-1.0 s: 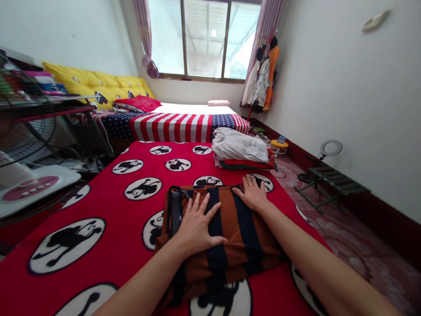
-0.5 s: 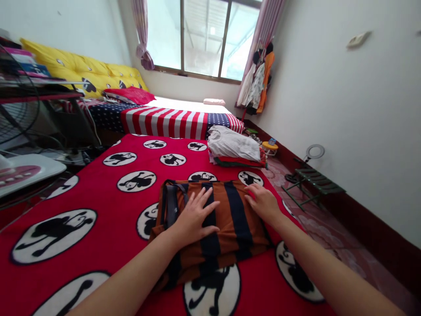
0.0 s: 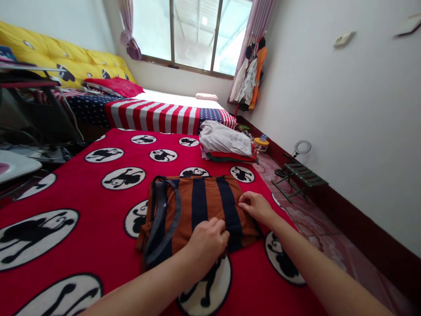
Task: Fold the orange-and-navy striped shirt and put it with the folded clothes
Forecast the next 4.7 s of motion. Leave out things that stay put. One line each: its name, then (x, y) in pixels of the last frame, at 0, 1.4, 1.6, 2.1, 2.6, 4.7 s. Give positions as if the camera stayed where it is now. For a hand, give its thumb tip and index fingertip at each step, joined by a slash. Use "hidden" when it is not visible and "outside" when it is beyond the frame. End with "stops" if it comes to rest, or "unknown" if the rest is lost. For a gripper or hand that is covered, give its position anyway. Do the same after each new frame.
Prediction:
left hand: (225, 240)/(225, 240) (207, 224)/(207, 202) (193, 230)/(195, 206) (167, 202)/(160, 204) (155, 203)/(155, 199) (154, 180)/(153, 178)
right hand: (240, 204)/(240, 204) (213, 211)/(212, 191) (225, 205)/(228, 189) (227, 205)/(228, 190) (231, 202)/(237, 187) unknown

